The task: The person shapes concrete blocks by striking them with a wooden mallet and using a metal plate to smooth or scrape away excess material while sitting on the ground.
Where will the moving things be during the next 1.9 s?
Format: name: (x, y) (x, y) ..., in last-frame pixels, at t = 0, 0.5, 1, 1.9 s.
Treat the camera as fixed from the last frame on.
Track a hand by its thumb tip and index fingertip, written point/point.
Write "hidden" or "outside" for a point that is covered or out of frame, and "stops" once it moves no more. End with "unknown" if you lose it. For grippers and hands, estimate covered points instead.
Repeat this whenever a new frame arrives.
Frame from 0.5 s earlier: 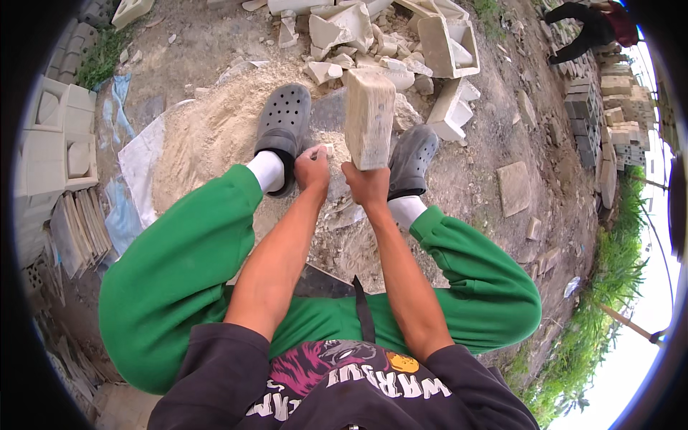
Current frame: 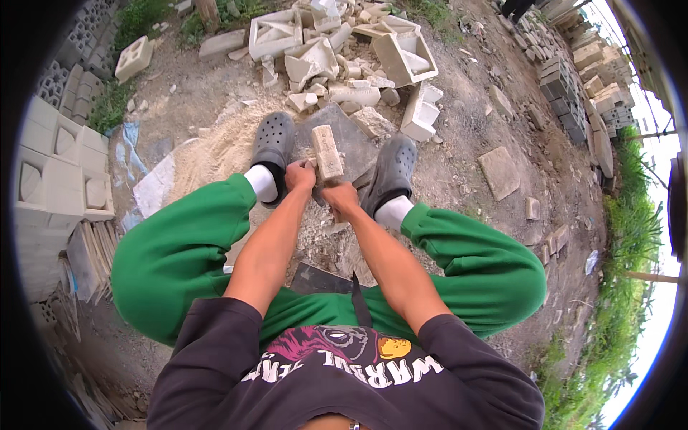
right hand: (327, 192)/(331, 197) (319, 188)/(326, 189) (322, 192)/(326, 197) (335, 186)/(343, 188)

